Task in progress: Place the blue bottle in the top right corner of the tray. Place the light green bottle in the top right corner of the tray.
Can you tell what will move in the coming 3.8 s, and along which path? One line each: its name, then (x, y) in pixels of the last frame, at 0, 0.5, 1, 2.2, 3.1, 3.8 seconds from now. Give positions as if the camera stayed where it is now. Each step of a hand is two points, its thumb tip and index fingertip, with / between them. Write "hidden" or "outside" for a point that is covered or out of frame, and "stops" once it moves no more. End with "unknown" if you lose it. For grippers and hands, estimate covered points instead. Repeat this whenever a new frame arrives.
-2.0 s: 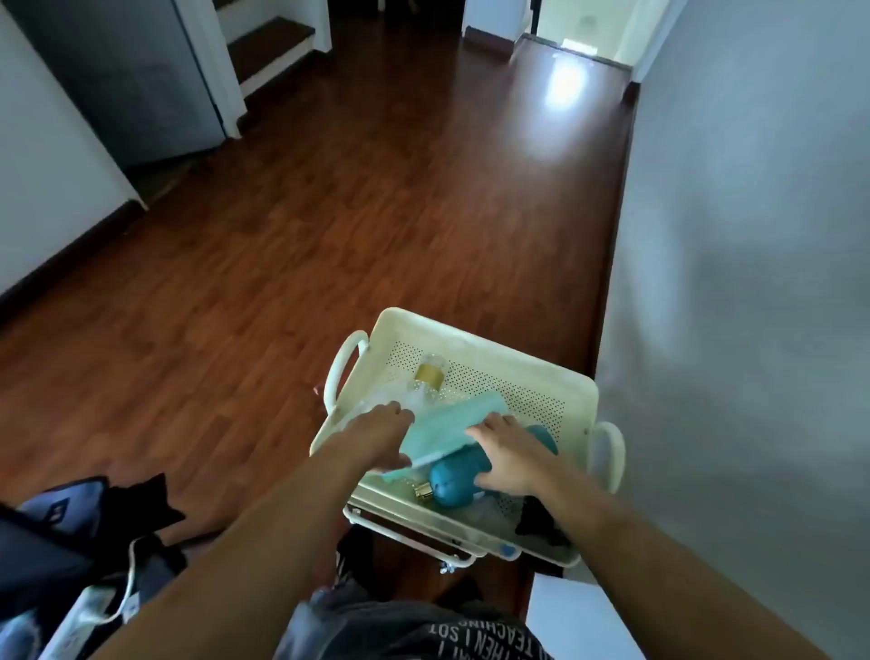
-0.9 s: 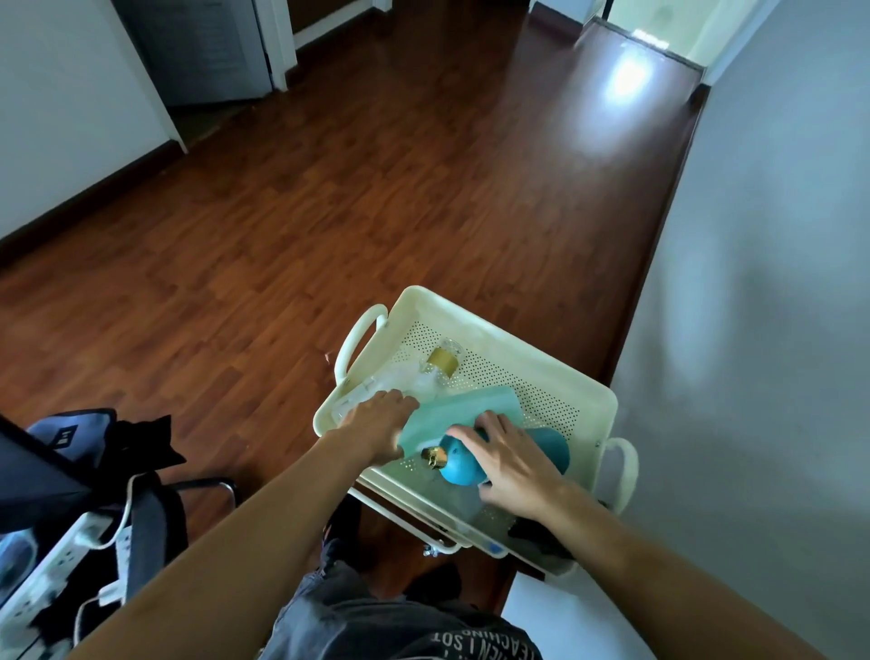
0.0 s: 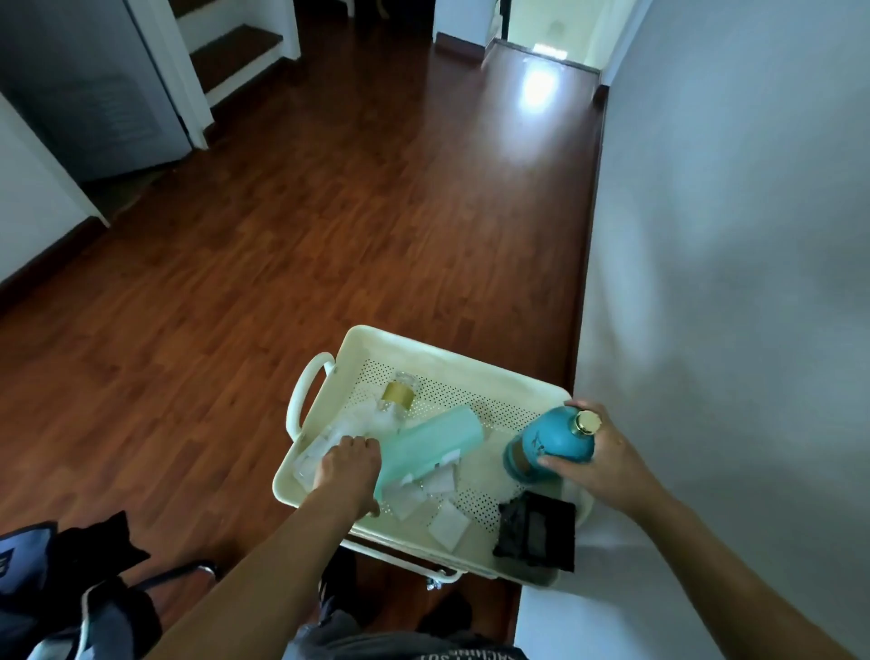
light green bottle: (424, 448) (434, 427) (484, 388) (495, 382) stops
small clear bottle with gold band: (396, 397) (396, 397) (396, 397) (396, 397) hidden (411, 389)
left hand: (380, 509)/(368, 448) (401, 469)/(386, 416) (494, 394)/(494, 340) (356, 416)/(361, 376) (321, 462)/(323, 421) (331, 457)/(336, 396)
right hand: (540, 467)/(564, 408) (540, 458)/(565, 401) (545, 455)/(573, 397) (462, 441)/(459, 431) (411, 423)/(376, 403) (404, 402)/(417, 372)

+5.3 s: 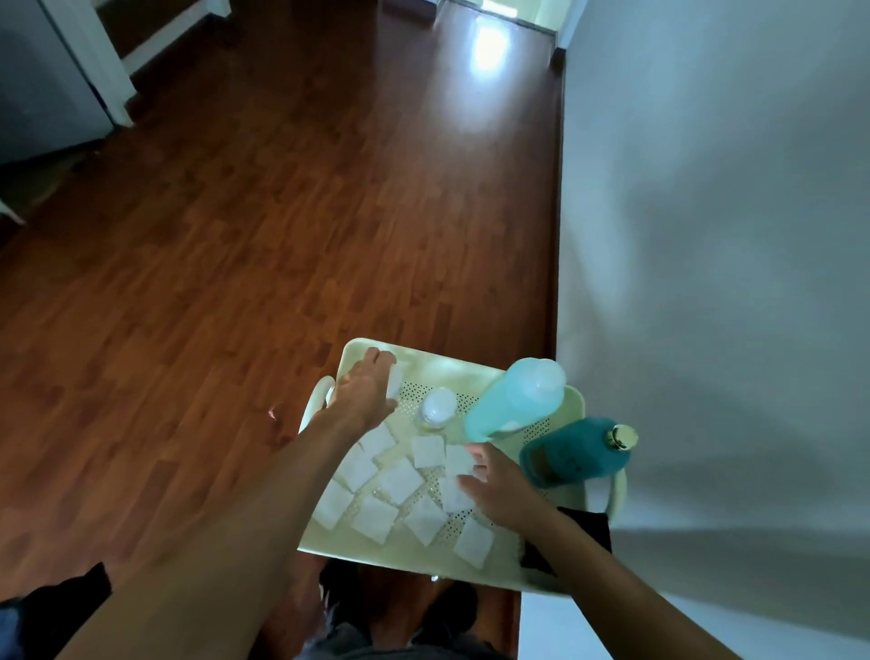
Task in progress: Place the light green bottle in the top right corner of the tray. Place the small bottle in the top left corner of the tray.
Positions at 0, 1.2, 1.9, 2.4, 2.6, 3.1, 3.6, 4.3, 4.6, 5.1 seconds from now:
blue bottle with gold cap: (575, 452) (575, 452) (580, 407) (581, 406) (584, 406) stops
light green bottle: (517, 399) (522, 402) (524, 404) (531, 391) (540, 379) stops
small clear bottle with gold band: (436, 408) (436, 408) (436, 408) (436, 408) (436, 408) (436, 408) (436, 408) (432, 406) (443, 393) (464, 395)
left hand: (396, 403)/(391, 363) (540, 429)/(527, 359) (536, 431)/(527, 361) (545, 425)/(540, 356) (555, 412)/(548, 344) (558, 417)/(544, 341) (427, 400)/(428, 356) (389, 394)/(388, 357) (391, 392)/(390, 356) (400, 388)/(394, 354)
right hand: (457, 475)/(468, 445) (591, 479)/(641, 434) (589, 420)/(617, 380) (592, 420)/(624, 377) (605, 419)/(634, 379) (607, 439)/(616, 433) (526, 449)/(525, 436) (433, 410)/(430, 385) (454, 386)/(445, 371) (482, 389)/(467, 374)

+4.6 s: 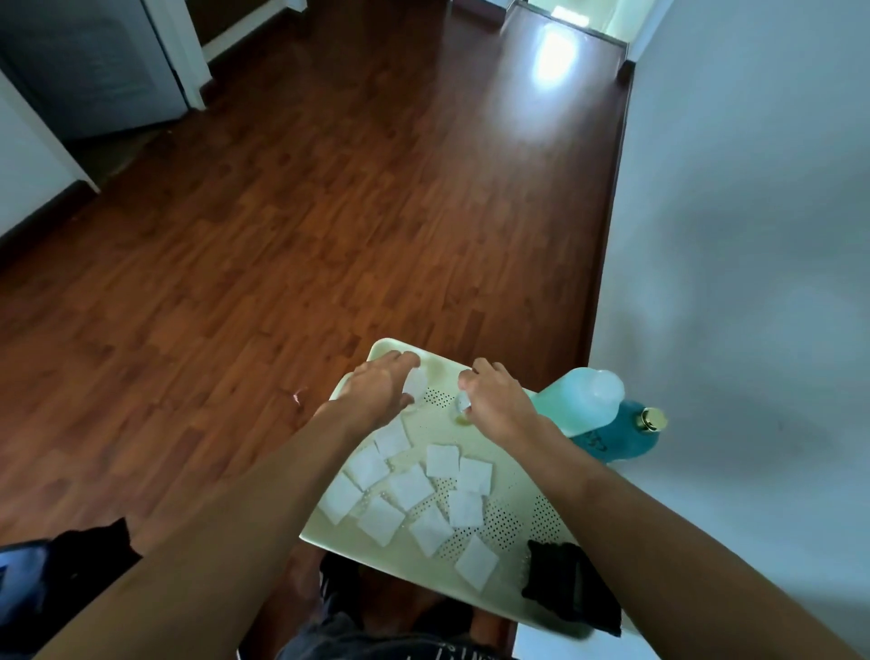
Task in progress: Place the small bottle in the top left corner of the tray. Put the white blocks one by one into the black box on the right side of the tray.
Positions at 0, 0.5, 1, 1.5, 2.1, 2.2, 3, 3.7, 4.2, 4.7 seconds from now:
small clear bottle with gold band: (464, 406) (485, 410) (503, 406) stops
small clear bottle with white cap: (412, 385) (423, 381) (469, 386) (471, 394) stops
white square pad: (476, 562) (476, 562) (476, 562) (476, 562) (474, 563) (473, 562) (540, 540) (613, 601) (586, 589) (591, 585)
white square pad: (442, 460) (442, 460) (442, 460) (442, 460) (446, 467) (444, 469) (471, 474) (551, 546) (542, 535) (560, 532)
left hand: (411, 397)/(415, 361) (421, 395)/(420, 360) (470, 403)/(469, 369) (453, 427)/(444, 404) (443, 439)/(444, 443) (440, 441)/(442, 446) (468, 455)/(469, 461) (549, 527)/(551, 537) (541, 515)/(543, 525) (558, 514)/(557, 521)
right hand: (476, 401)/(468, 384) (504, 407)/(491, 390) (508, 461)/(505, 455) (495, 525)/(495, 519) (497, 536)/(491, 526) (498, 538)/(492, 529) (567, 542)/(572, 551) (637, 608)/(650, 626) (601, 586)/(602, 600) (607, 599)/(596, 603)

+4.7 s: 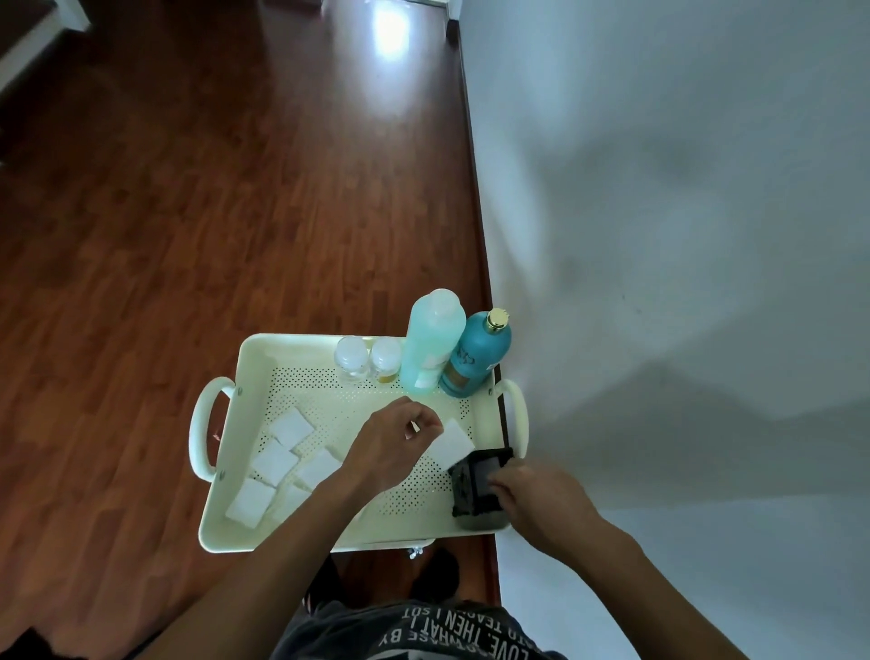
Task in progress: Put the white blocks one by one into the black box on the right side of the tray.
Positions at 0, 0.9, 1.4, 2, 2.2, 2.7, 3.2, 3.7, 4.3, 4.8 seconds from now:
white square pad: (450, 444) (502, 472) (495, 481) hidden hidden hidden hidden hidden hidden hidden
white square pad: (380, 462) (380, 462) (380, 462) (380, 462) (380, 462) (380, 462) (380, 462) (377, 464) (376, 447) (453, 415)
white square pad: (351, 493) (351, 493) (351, 493) (351, 493) (351, 493) (351, 493) (351, 493) (354, 494) (352, 489) (391, 460)
left hand: (438, 428)/(438, 433) (496, 448)/(494, 451) (496, 458)/(495, 459) (471, 448)/(466, 446) (476, 446)/(473, 449) (391, 441)/(392, 448) (329, 489)/(323, 489) (339, 484)/(334, 487) (336, 474)/(334, 479) (373, 454)/(366, 466)
right hand: (495, 479)/(491, 488) (541, 482)/(524, 478) (515, 497)/(497, 487) (504, 504)/(490, 493) (503, 502)/(493, 486) (471, 447)/(460, 448) (392, 447)/(397, 451) (391, 455)/(403, 456) (391, 432)/(402, 430) (474, 408)/(477, 415)

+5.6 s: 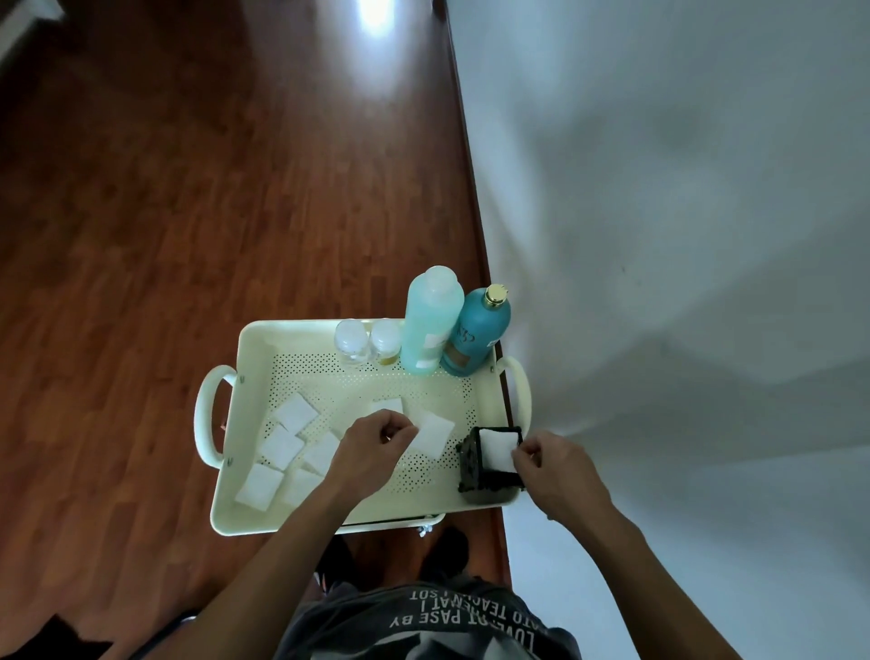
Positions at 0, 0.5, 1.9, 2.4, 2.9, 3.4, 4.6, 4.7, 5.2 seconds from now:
white square pad: (431, 434) (429, 430) (500, 430) (497, 463) stops
white square pad: (321, 453) (321, 453) (321, 453) (321, 453) (321, 453) hidden (335, 457) (337, 454) (346, 426)
left hand: (414, 429)/(410, 438) (410, 423)/(404, 433) (496, 412)/(493, 414) (498, 438)/(497, 441) (486, 426)/(485, 421) (377, 412)/(375, 414) (320, 442)/(322, 442) (324, 442)/(325, 442) (335, 419)/(330, 422)
right hand: (516, 447)/(520, 457) (510, 456)/(511, 466) (534, 456)/(519, 452) (536, 466)/(522, 457) (517, 475)/(485, 467) (505, 431)/(480, 428) (394, 407)/(405, 409) (397, 406)/(405, 412) (408, 386)/(412, 397)

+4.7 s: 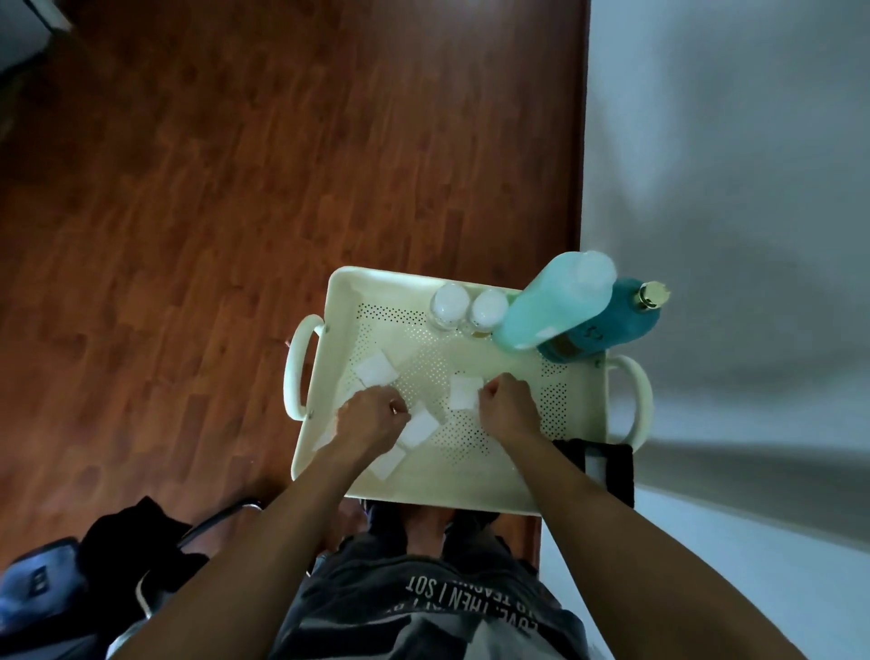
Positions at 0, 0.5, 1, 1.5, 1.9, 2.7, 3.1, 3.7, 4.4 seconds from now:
white square pad: (465, 392) (483, 377) (576, 399) (645, 471) (613, 487) (614, 492) (612, 493) (623, 500) hidden
white square pad: (417, 427) (431, 404) (476, 392) (539, 436) (555, 456) (573, 463) (580, 463) (627, 460) (626, 500)
left hand: (405, 411)/(405, 411) (422, 394)/(416, 394) (463, 386)/(455, 389) (514, 419)/(505, 422) (527, 440)/(520, 443) (542, 441)/(531, 444) (547, 438)/(534, 441) (598, 427)/(589, 429) (616, 463)/(616, 455)
right hand: (485, 386)/(490, 391) (508, 374)/(510, 387) (603, 396)/(602, 413) (669, 468)/(663, 479) (631, 478)/(628, 485) (619, 488)/(612, 479) (621, 495)/(613, 492) (674, 490)/(654, 477) (661, 514)/(642, 500)

